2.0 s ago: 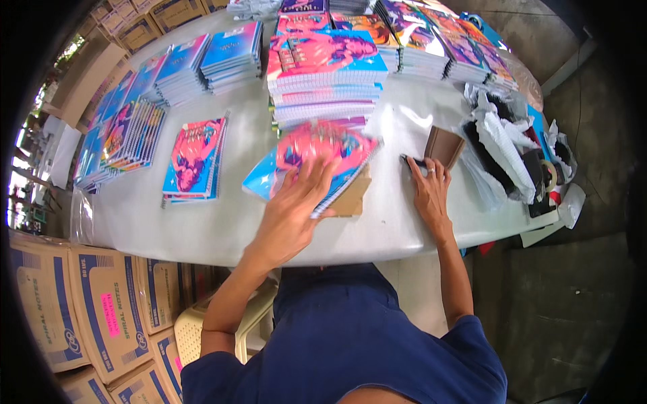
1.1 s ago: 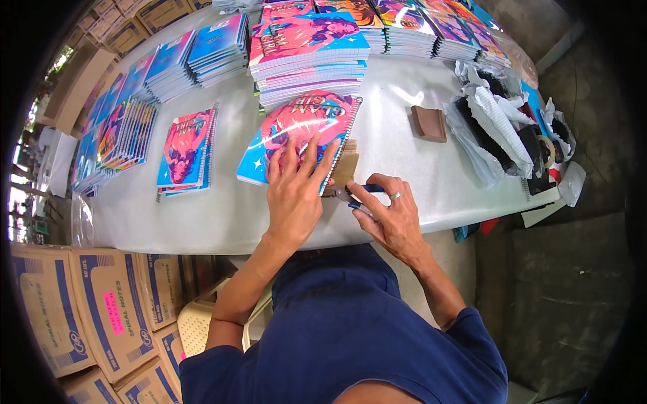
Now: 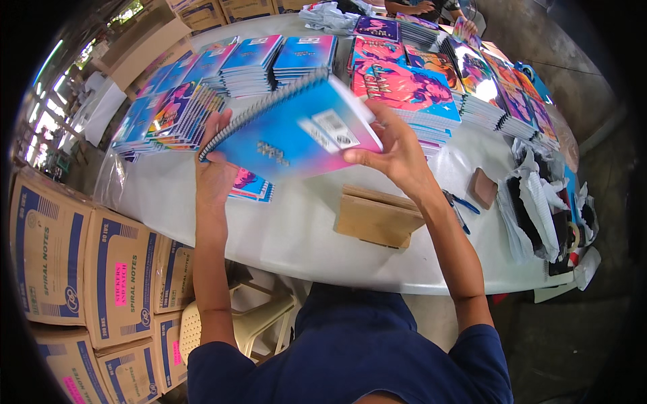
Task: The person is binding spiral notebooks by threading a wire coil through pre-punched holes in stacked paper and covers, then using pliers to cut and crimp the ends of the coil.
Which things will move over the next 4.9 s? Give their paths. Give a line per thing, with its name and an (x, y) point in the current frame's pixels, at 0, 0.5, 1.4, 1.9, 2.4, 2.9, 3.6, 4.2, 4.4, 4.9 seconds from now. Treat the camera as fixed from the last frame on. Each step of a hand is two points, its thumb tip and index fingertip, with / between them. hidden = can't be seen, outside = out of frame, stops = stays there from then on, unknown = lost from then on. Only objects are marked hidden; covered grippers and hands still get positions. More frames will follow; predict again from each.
pink and blue Glam Girl notebook: (293, 131) (254, 154) (253, 149) stops
pink and blue Glam Girl notebook: (406, 89) (406, 89) (419, 96) (482, 201) (412, 195) (431, 188) (388, 198) (387, 199) (387, 199) (375, 199)
left hand: (206, 155)/(215, 111) (237, 156)/(236, 142) (359, 70)/(339, 53) (412, 118)/(439, 89) (403, 151)/(414, 130) (381, 176)/(382, 154) (358, 207)/(338, 156) (301, 171)/(276, 133) (330, 172)/(304, 126) (434, 216)/(442, 184)
right hand: (346, 152)/(356, 104) (329, 136)/(316, 128) (472, 99)/(476, 105) (477, 170)/(456, 158) (452, 188)/(443, 173) (446, 212)/(462, 197) (400, 230)/(425, 204) (507, 196)/(510, 193) (519, 195)/(518, 188) (459, 211)/(457, 203)

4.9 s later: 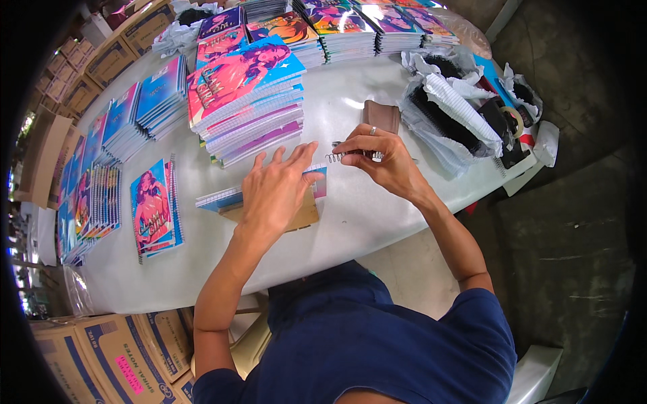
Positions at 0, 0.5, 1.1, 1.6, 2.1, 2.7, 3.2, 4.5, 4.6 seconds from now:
brown leather pad: (381, 115) (381, 115) (381, 115) (349, 119) (326, 150) (307, 159) (282, 163) (237, 172) (231, 172)
black wire coil: (354, 157) (374, 163) (369, 167) (359, 169) (345, 165) (330, 171) (318, 165) (269, 177) (266, 177)
left hand: (320, 180)/(314, 143) (317, 182)/(317, 149) (324, 189)/(327, 148) (316, 185)/(308, 126) (313, 184)/(283, 115) (295, 188)/(264, 122) (281, 189)/(247, 126) (229, 196)/(191, 165) (228, 197)/(192, 166)
right hand: (343, 161)/(337, 153) (345, 175)/(335, 168) (330, 191)/(333, 181) (363, 126)/(347, 119) (331, 151)/(313, 149) (313, 154)/(298, 153) (291, 159)/(280, 159) (247, 168)/(242, 168) (247, 161)/(239, 164)

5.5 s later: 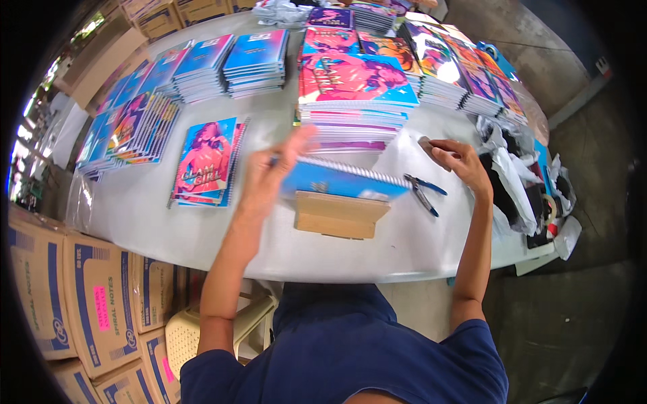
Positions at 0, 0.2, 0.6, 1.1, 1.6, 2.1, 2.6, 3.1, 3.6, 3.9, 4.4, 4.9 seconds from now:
pink and blue Glam Girl notebook: (342, 180) (316, 143) (341, 182) (343, 180) (205, 137) (207, 155) stops
pink and blue Glam Girl notebook: (356, 80) (356, 80) (356, 80) (356, 80) (356, 80) (358, 79) (363, 69) (366, 163) (344, 186) (342, 188) stops
blue-handled pliers: (424, 192) (424, 192) (396, 233) (384, 250) (412, 189) (421, 199) stops
brown leather pad: (435, 150) (441, 159) (453, 174) stops
black wire coil: (349, 169) (332, 120) (377, 205) (381, 199) (191, 120) (234, 155) hidden hidden hidden hidden hidden hidden
left hand: (288, 148)/(307, 131) (249, 146)/(269, 99) (344, 226)/(361, 192) (339, 223)/(360, 186) (192, 154)/(172, 113) (238, 174)/(233, 136) (361, 95)/(322, 46) (284, 176)/(288, 133) (305, 188)/(286, 141) (286, 192)/(260, 145) (258, 178)/(224, 142) (392, 195)/(391, 156)
right hand: (433, 155)/(431, 147) (427, 184)/(435, 167) (395, 239)/(398, 216) (371, 260)/(369, 237) (414, 196)/(408, 187) (401, 87)/(411, 95) (396, 108)/(403, 98) (408, 181)/(410, 158) (383, 218)/(389, 189) (406, 204)/(408, 175) (485, 173)/(484, 167) (427, 190)/(426, 180)

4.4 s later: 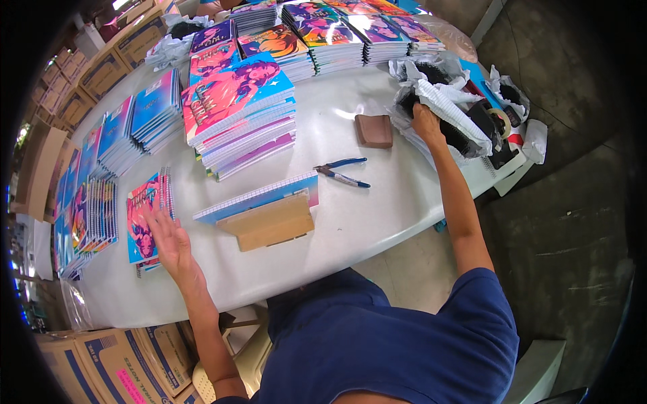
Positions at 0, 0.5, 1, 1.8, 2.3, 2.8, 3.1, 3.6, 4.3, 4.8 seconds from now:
brown leather pad: (374, 131) (374, 131) (374, 131) (374, 131) (374, 131) (374, 131) (377, 131) (329, 157) (313, 150) (307, 165)
black wire coil: hidden (353, 157) (363, 164) (373, 175) (362, 185) (370, 174) (366, 198) (344, 168) (321, 168) (324, 180)
left hand: (179, 225)/(146, 205) (307, 183)/(290, 147) (312, 183)/(302, 154) (309, 190)/(303, 161) (320, 200)/(319, 162) (321, 200)/(317, 161) (331, 208)/(320, 165) (311, 192)/(286, 129) (301, 192)/(271, 126) (300, 194)/(258, 129)
right hand: (419, 114)/(416, 108) (343, 162)/(335, 153) (330, 173)/(322, 166) (341, 185)/(331, 176) (337, 195)/(329, 186) (334, 192)/(328, 183) (380, 142)/(369, 123) (338, 156)/(331, 160) (334, 134)/(329, 153) (319, 167)/(320, 171)

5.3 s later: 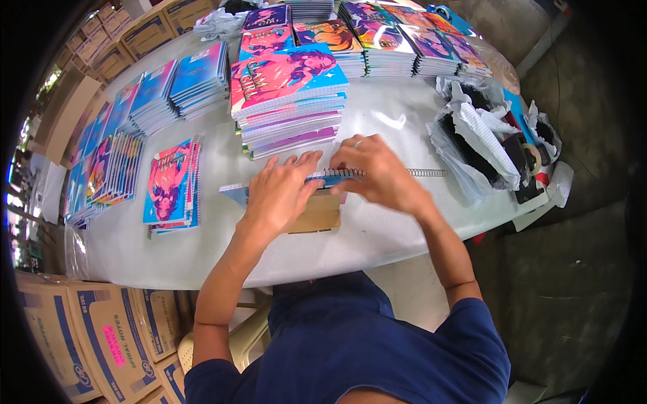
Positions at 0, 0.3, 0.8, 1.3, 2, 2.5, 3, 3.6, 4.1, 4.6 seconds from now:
brown leather pad: hidden hidden hidden (350, 156) (355, 146) (342, 153) (311, 170) (294, 157) (292, 159) (276, 169)
black wire coil: (379, 173) (374, 169) (364, 174) (379, 171) (365, 175) (356, 172) (353, 180) (325, 175) (322, 176) (321, 182)
left hand: (316, 184)/(319, 152) (313, 183)/(317, 152) (312, 183)/(315, 155) (323, 179)/(321, 153) (318, 192)/(313, 138) (311, 190)/(298, 128) (305, 191)/(290, 127) (282, 190)/(255, 130) (273, 182)/(201, 139) (266, 187)/(209, 157)
right hand: (337, 182)/(338, 164) (336, 177)/(331, 168) (333, 180)/(331, 169) (334, 183)/(336, 173) (368, 150)/(348, 148) (365, 153)/(339, 159) (334, 164)/(322, 164) (317, 151)/(304, 161) (309, 149)/(307, 157) (295, 159)/(293, 163)

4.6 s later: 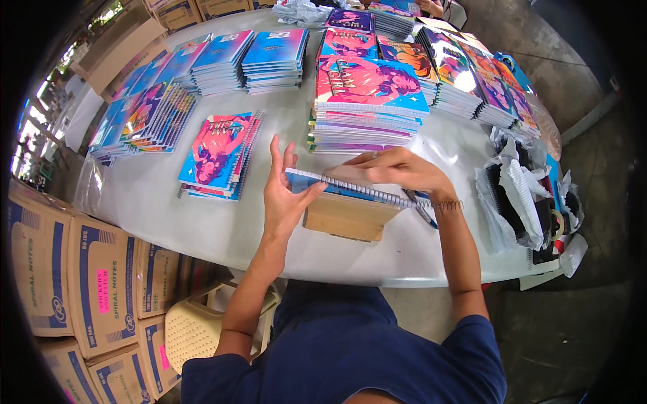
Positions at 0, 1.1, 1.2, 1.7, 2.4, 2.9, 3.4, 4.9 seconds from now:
pink and blue Glam Girl notebook: (346, 192) (354, 193) (355, 191) (358, 193) (338, 188) (335, 181) (224, 124) (208, 149)
pink and blue Glam Girl notebook: (370, 85) (370, 85) (370, 85) (370, 85) (370, 85) (370, 85) (370, 85) (387, 75)
blue-handled pliers: (421, 206) (421, 206) (421, 206) (421, 206) (431, 201) (379, 241) (423, 183) (424, 189)
brown leather pad: (349, 172) (332, 165) (330, 166) (349, 159) (472, 194) stops
black wire coil: (382, 196) (373, 190) (368, 185) (364, 188) (378, 201) (378, 191) (222, 108) hidden
left hand: (325, 184)/(274, 137) (308, 182)/(274, 147) (306, 182)/(273, 148) (307, 176)/(302, 150) (363, 230)/(366, 187) (351, 221)/(365, 188) (198, 139)/(186, 109) (299, 99)/(284, 70)
right hand: (367, 168)/(357, 169) (345, 170)/(341, 172) (346, 165)/(339, 169) (366, 167)/(355, 159) (422, 217)/(427, 196) (374, 258)/(369, 235) (420, 186)/(421, 170) (425, 75)/(440, 86)

